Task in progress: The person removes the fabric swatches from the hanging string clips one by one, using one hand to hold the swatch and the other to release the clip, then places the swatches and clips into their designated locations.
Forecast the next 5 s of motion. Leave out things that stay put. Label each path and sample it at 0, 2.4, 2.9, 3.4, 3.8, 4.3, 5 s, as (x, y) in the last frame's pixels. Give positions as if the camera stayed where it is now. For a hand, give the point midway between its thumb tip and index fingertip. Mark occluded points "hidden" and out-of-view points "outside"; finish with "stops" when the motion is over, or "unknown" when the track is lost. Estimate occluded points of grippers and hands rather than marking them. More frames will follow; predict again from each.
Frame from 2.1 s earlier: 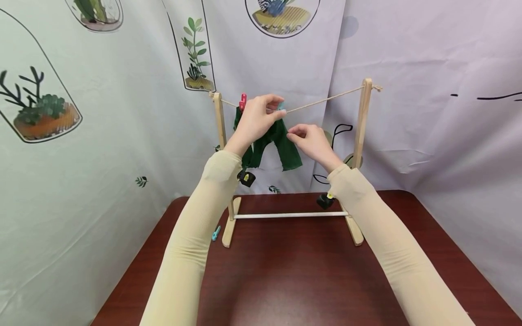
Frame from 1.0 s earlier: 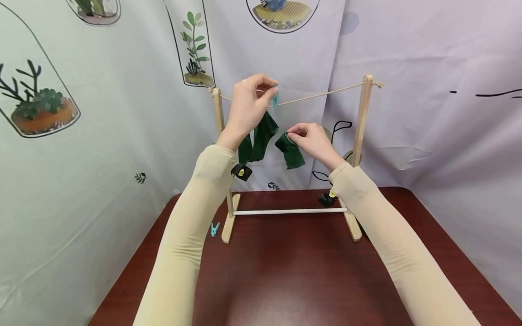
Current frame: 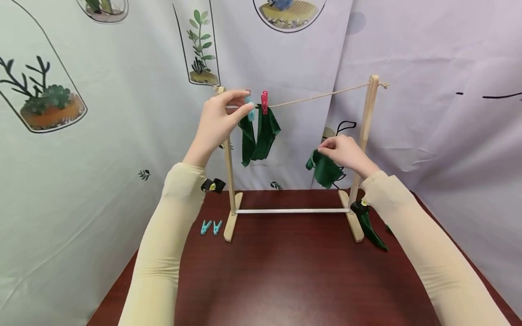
light blue clothespin: (250, 110) (186, 223) (190, 226) (193, 227) stops
small green fabric swatch: (325, 168) hidden (417, 228) (415, 228) stops
left hand: (247, 98) (179, 215) (183, 220) (189, 221) stops

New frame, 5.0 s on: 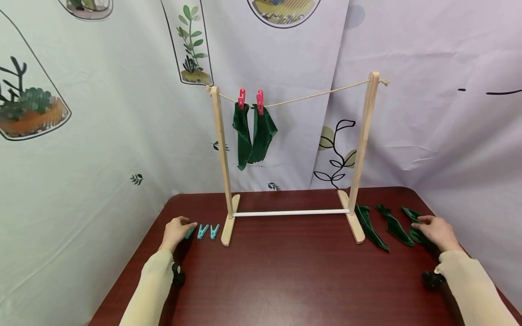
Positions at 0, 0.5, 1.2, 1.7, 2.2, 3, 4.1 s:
left hand: (186, 224) (180, 206) (189, 172) (201, 146) (208, 119) (248, 103) (258, 87)
right hand: (419, 223) (414, 204) (385, 161) (358, 141) (332, 129) (296, 128) (271, 120)

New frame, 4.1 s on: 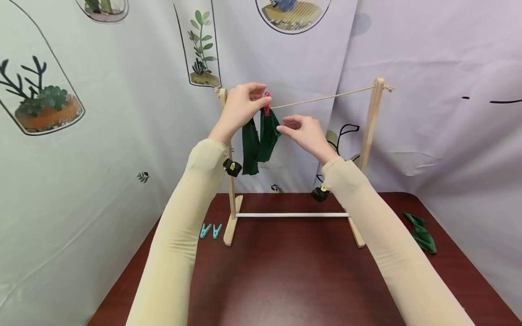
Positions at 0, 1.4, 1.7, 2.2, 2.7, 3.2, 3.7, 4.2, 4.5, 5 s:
red clothespin: (267, 102) (265, 106) (266, 108) (266, 109) (268, 102) (271, 96) (267, 90) (240, 100) (224, 110) (197, 129)
wide green fabric swatch: (269, 135) (271, 138) (270, 138) (271, 138) (270, 139) (270, 136) (270, 136) (281, 139) (293, 144) (329, 150)
left hand: (265, 90) (263, 101) (264, 102) (265, 101) (266, 93) (268, 88) (264, 84) (240, 90) (222, 99) (193, 119)
right hand: (277, 123) (279, 122) (278, 122) (279, 120) (278, 120) (278, 122) (278, 122) (288, 121) (300, 122) (339, 125)

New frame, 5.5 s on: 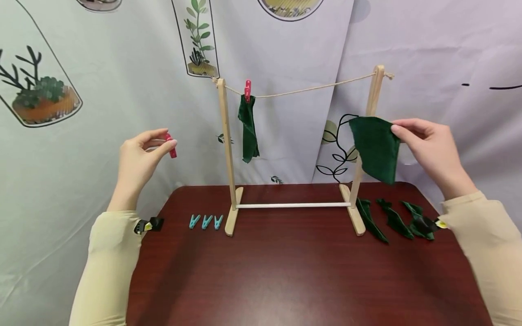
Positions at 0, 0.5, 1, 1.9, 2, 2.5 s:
red clothespin: (170, 145) (157, 169) (153, 194) (157, 224) (157, 226) (162, 238)
wide green fabric swatch: (376, 147) (418, 167) (444, 196) (463, 248) (464, 251) (457, 266)
left hand: (165, 136) (151, 160) (149, 186) (153, 221) (153, 223) (160, 236)
right hand: (392, 126) (439, 147) (469, 175) (484, 233) (484, 236) (471, 252)

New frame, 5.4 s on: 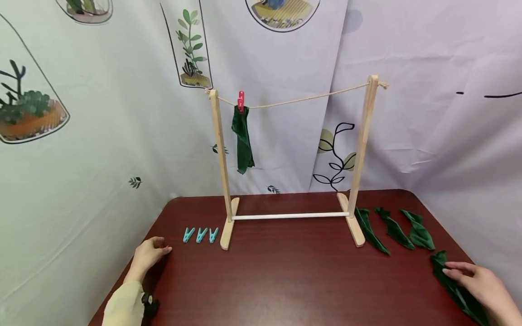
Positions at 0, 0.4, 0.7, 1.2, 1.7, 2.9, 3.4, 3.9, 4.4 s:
left hand: (158, 246) (158, 237) (165, 228) (180, 213) (200, 208) (229, 139) (232, 100) (236, 92) (240, 89)
right hand: (447, 273) (452, 252) (433, 234) (406, 218) (379, 209) (284, 163) (267, 126) (251, 117) (242, 115)

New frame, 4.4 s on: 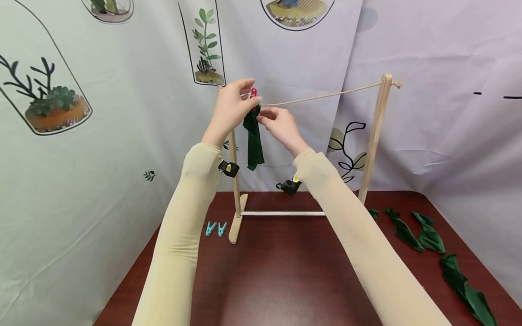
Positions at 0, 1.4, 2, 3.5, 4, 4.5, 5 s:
red clothespin: (254, 94) (251, 98) (253, 94) (229, 99) (193, 118) (166, 150) (164, 177)
narrow green fabric swatch: (254, 138) (255, 136) (257, 134) (299, 143) (350, 143) (406, 170) (434, 208)
left hand: (253, 87) (252, 93) (254, 87) (228, 89) (191, 109) (163, 141) (161, 174)
right hand: (254, 112) (254, 107) (255, 105) (297, 110) (358, 104) (423, 131) (454, 172)

